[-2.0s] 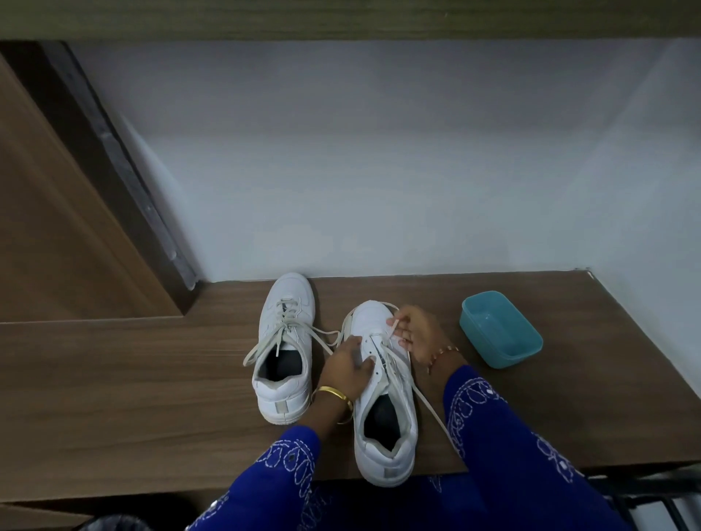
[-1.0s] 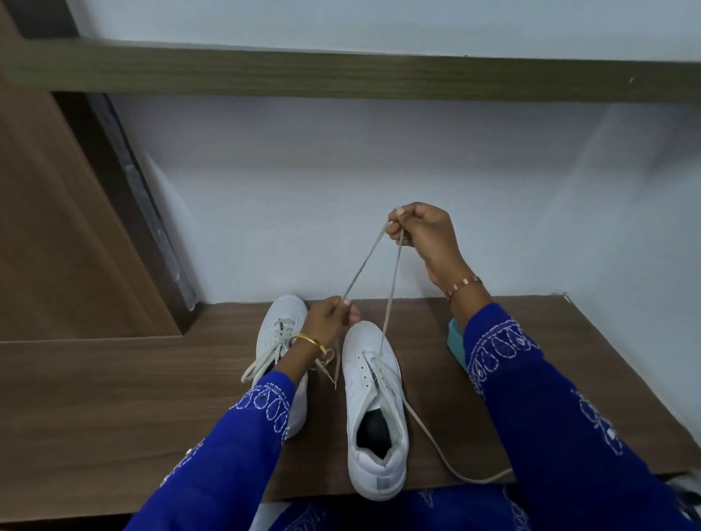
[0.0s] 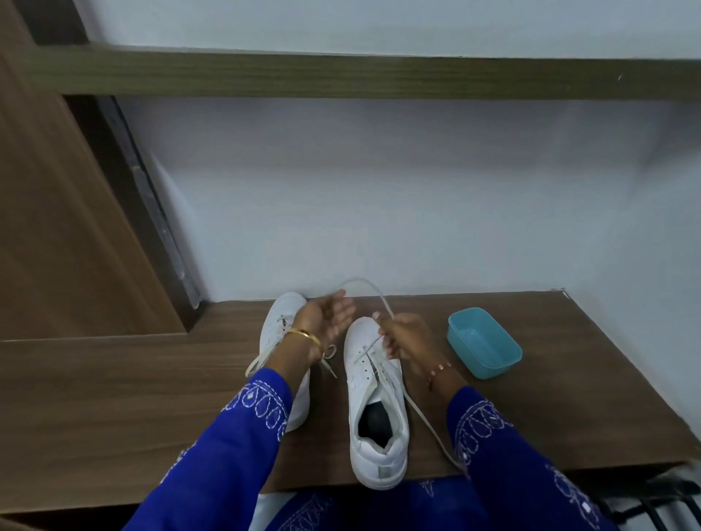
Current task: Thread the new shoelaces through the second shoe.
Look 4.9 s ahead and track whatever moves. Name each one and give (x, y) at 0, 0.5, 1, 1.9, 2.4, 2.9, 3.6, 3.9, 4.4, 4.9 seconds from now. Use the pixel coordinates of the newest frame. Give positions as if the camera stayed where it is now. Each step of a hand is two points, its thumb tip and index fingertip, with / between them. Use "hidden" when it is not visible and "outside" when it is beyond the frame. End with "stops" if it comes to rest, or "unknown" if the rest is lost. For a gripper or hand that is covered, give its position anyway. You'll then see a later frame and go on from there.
loose off-white shoelace: (384, 328) (387, 340) (392, 340) (382, 338) (372, 340) (369, 339) (367, 339) (365, 339) (355, 342) (361, 347)
left hand: (333, 297)/(351, 294) (356, 370)/(359, 357) (375, 387)/(359, 354) (355, 374)/(357, 349) stops
right hand: (371, 316)/(378, 333) (390, 328)/(381, 333) (394, 330)/(396, 328) (372, 339)/(377, 343) (373, 326)/(365, 334) (362, 333)/(364, 339) (365, 342)/(362, 341) (363, 339)/(364, 343) (356, 349)/(361, 352) (363, 350)/(366, 349)

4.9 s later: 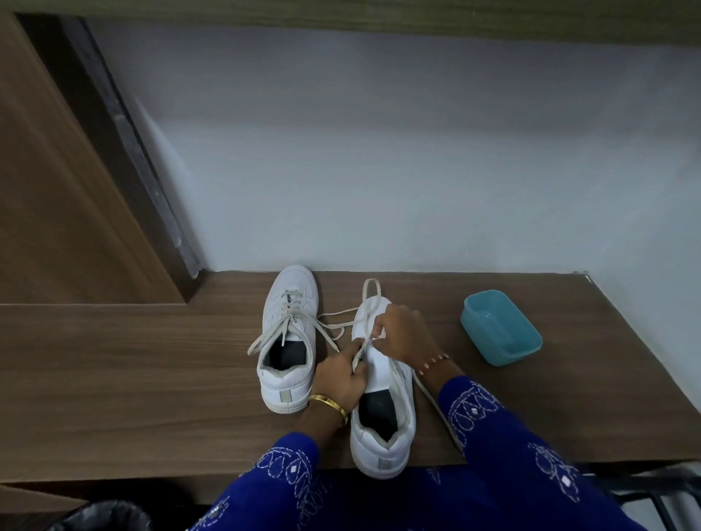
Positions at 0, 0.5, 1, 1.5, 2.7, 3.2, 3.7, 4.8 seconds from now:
loose off-white shoelace: (370, 328) (370, 337) (385, 314) (429, 374) (393, 348) (388, 348) (393, 353) (398, 355)
left hand: (363, 361)/(366, 332) (366, 363)/(365, 332) (368, 361)/(365, 333) (377, 360)/(367, 340) (355, 310)/(353, 304) (360, 335)/(367, 326) (387, 337)/(385, 369) (353, 337)/(356, 337)
right hand: (373, 332)/(376, 330) (382, 328)/(384, 329) (453, 199)/(450, 211) (438, 290)/(446, 301) (404, 310)/(398, 308) (400, 353)/(400, 360) (394, 353)/(400, 364) (418, 330)/(418, 349)

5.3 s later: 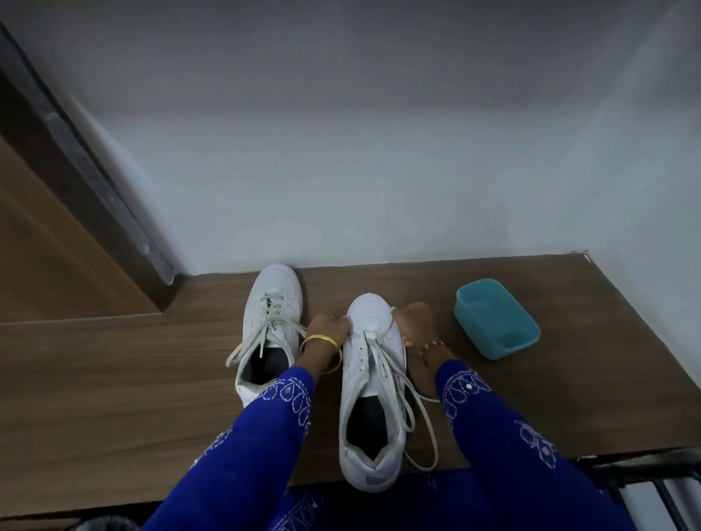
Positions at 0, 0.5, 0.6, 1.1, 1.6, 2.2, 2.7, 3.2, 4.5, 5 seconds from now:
loose off-white shoelace: (385, 357) (383, 356) (382, 356) (380, 356) (378, 356) (375, 356) (374, 355) (368, 355) (362, 365) (360, 368)

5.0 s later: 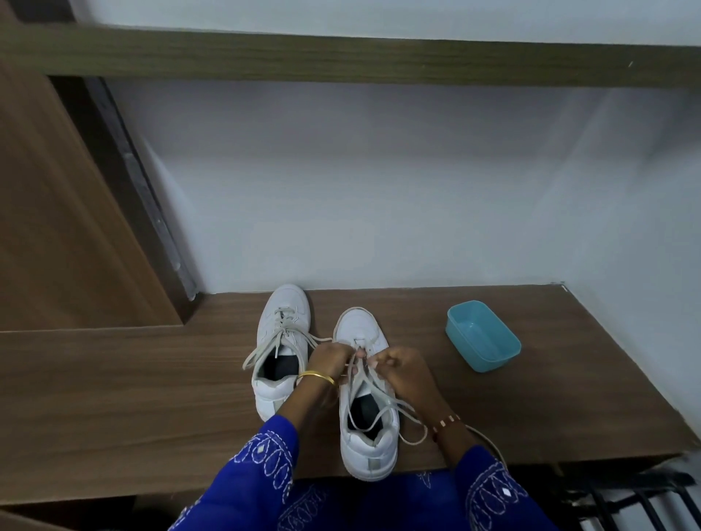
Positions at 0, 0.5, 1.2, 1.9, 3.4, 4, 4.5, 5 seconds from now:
loose off-white shoelace: (363, 368) (370, 368) (394, 340) (373, 365) (368, 363) (361, 355) (368, 358) (382, 336)
left hand: (355, 356)/(361, 361) (350, 369)/(366, 364) (374, 373)/(369, 357) (353, 335)/(358, 356) (352, 363)/(347, 373) (350, 361)/(347, 377) (347, 365)/(340, 383) (351, 366)/(346, 382)
right hand: (376, 363)/(369, 364) (376, 357)/(374, 360) (396, 297)/(388, 302) (388, 351)/(384, 372) (381, 359)/(380, 368) (375, 364)/(382, 375) (375, 353)/(376, 354) (397, 285)/(400, 304)

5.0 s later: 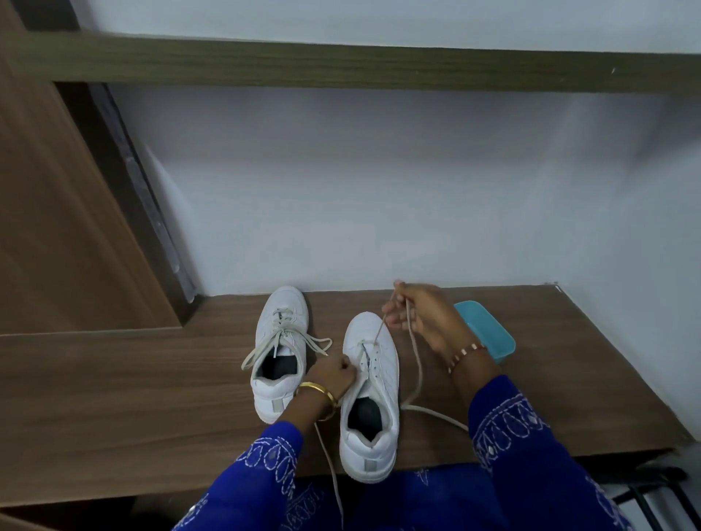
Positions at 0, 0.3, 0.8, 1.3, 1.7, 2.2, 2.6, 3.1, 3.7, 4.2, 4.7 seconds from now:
loose off-white shoelace: (380, 334) (380, 305) (399, 313) (377, 349) (385, 348) (386, 351) (363, 344) (370, 368) (368, 360) (372, 355) (367, 354)
left hand: (350, 365)/(345, 380) (368, 340)/(375, 317) (345, 317)/(347, 335) (359, 320)/(371, 316) (364, 337)/(369, 348) (354, 359)/(351, 359) (324, 341)/(323, 338) (349, 358)/(354, 357) (359, 359)/(356, 361) (363, 357)/(364, 363) (362, 361)/(363, 349)
right hand: (394, 284)/(397, 302) (392, 232)/(374, 235) (477, 227)/(462, 240) (380, 340)/(378, 348) (409, 336)/(403, 343) (418, 350)/(403, 353) (381, 364)/(383, 376) (381, 369)/(369, 366) (385, 364)/(369, 358) (387, 350)/(374, 352) (379, 357)/(372, 358)

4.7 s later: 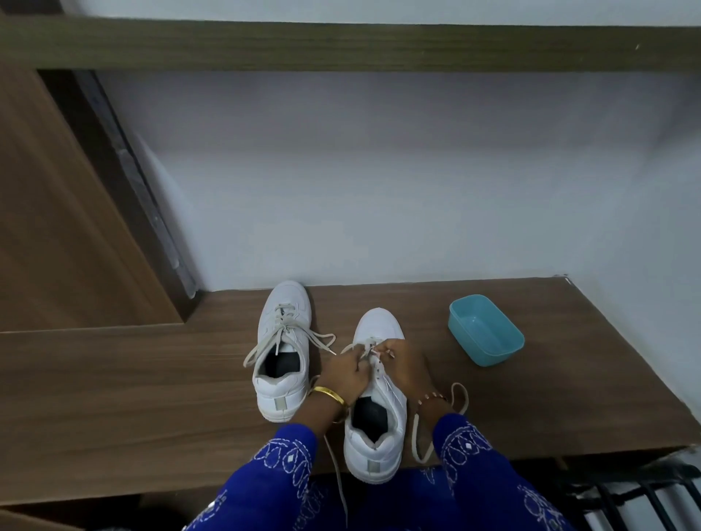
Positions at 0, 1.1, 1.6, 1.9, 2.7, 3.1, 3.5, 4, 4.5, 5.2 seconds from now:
loose off-white shoelace: (370, 350) (367, 357) (365, 356) (370, 359) (347, 349) (353, 358) (347, 352) (348, 356) (356, 362) (336, 373)
left hand: (365, 359)/(366, 346) (360, 363)/(367, 354) (365, 360)/(369, 371) (356, 359)/(359, 359) (302, 324)/(306, 318) (344, 356)/(344, 362) (330, 324)/(332, 347) (343, 349)/(338, 364) (352, 352)/(345, 363) (317, 332)/(320, 337)
right hand: (383, 353)/(376, 354) (384, 358)/(374, 362) (378, 357)/(376, 371) (383, 368)/(382, 375) (383, 364)/(388, 352) (392, 371)/(394, 367) (372, 379)/(380, 379) (379, 384)/(381, 380) (385, 379)/(381, 376) (371, 390)/(379, 383)

